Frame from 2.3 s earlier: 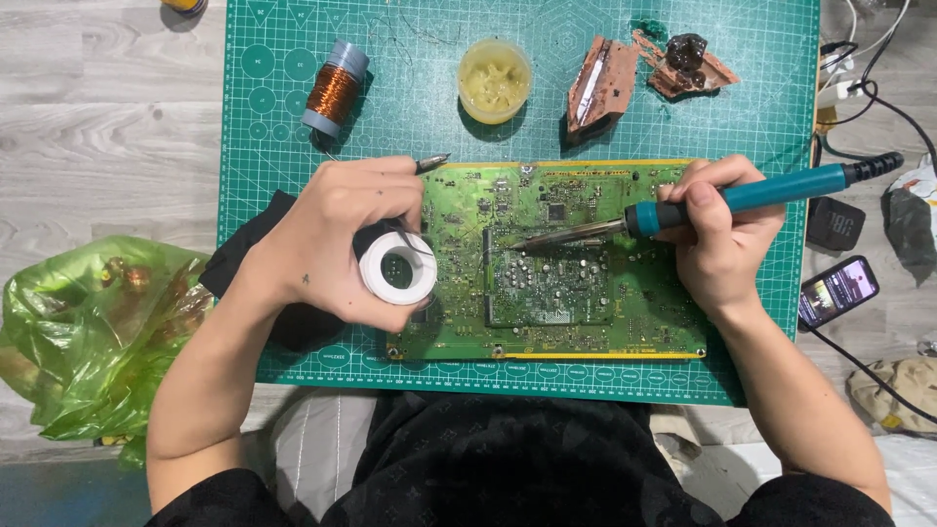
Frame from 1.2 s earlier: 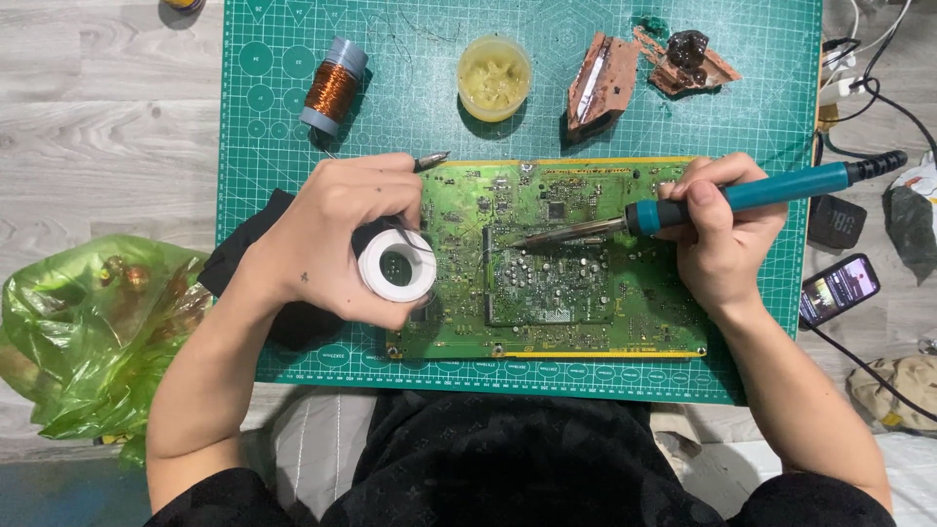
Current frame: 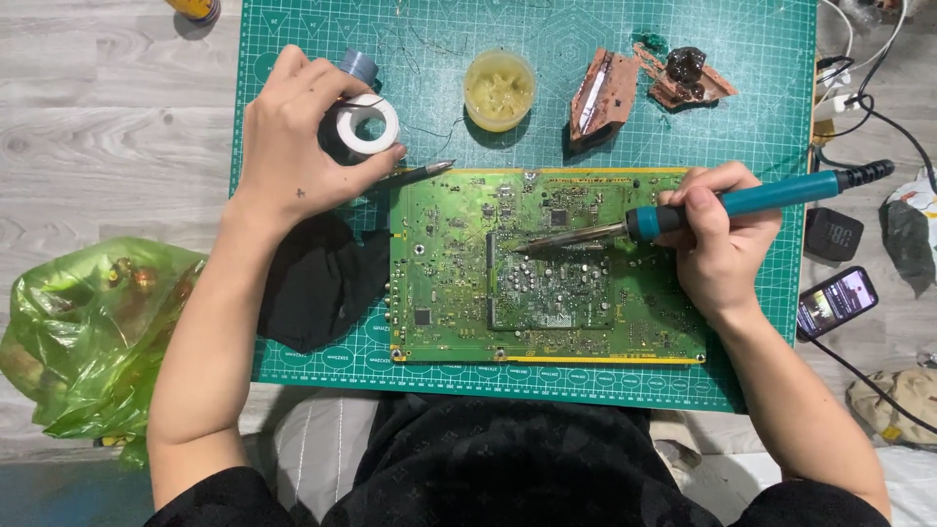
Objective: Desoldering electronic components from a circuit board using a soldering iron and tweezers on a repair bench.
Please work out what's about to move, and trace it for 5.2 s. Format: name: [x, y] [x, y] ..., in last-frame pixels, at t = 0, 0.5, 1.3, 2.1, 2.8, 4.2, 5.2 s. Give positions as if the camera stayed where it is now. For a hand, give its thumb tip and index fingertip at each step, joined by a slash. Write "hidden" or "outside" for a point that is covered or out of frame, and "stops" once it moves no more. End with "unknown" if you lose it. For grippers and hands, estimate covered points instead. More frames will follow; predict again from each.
teal soldering iron: [700, 212] [701, 213] [697, 212] [696, 213] [696, 212] [685, 198] [687, 196]
left hand: [402, 148]/[359, 107] [379, 118]/[346, 90] [474, 219]/[475, 225] [477, 221]/[474, 231] [482, 228]/[478, 233] stops
right hand: [697, 189]/[688, 202] [696, 190]/[689, 203] [695, 191]/[690, 202] [695, 191]/[689, 202] [696, 190]/[690, 202] [675, 186]/[687, 184] [679, 180]/[689, 182]

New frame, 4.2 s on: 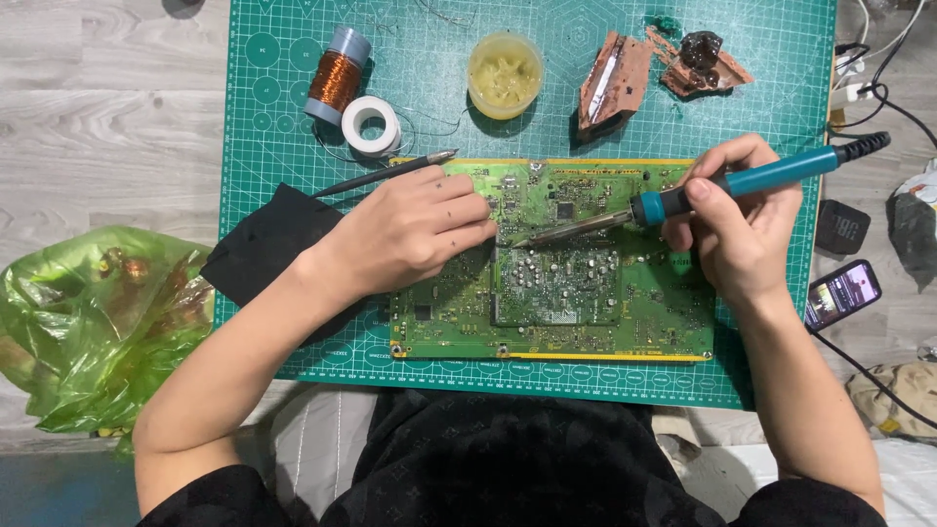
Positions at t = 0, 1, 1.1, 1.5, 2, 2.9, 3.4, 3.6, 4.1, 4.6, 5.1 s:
right hand: [691, 180]/[702, 178] [695, 174]/[705, 176] [692, 181]/[702, 174] [692, 191]/[697, 172] [691, 201]/[696, 173] [698, 204]/[697, 174] stops

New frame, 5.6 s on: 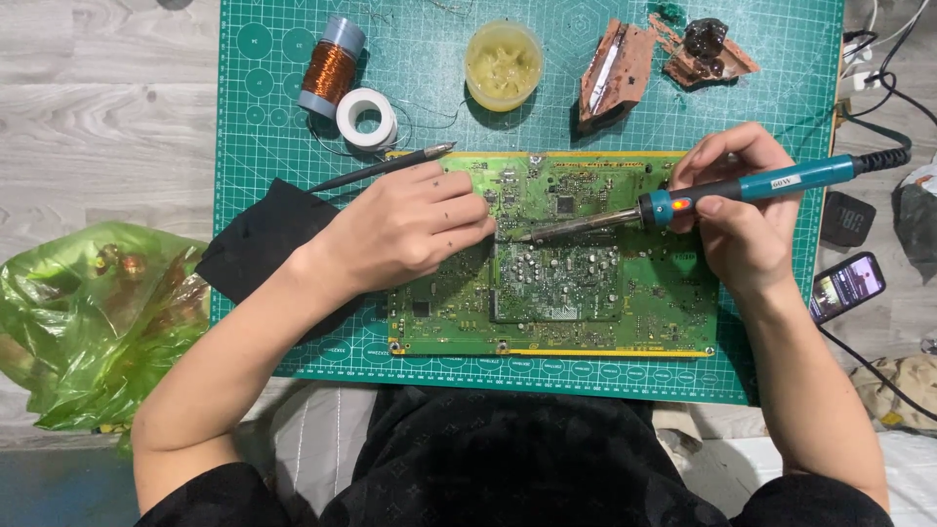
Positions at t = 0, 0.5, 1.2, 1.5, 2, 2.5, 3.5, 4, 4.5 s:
teal soldering iron: [707, 196] [707, 195] [706, 196] [706, 195] [713, 192] [703, 195] [707, 196] [713, 192] [749, 194]
left hand: [492, 223]/[474, 233] [477, 210]/[484, 223] stops
right hand: [699, 197]/[701, 165] [698, 197]/[699, 166] [696, 198]/[701, 165] [699, 197]/[698, 166] [711, 194]/[710, 162] [694, 201]/[692, 180] [701, 205]/[695, 179] [710, 197]/[701, 171] [749, 200]/[751, 168]

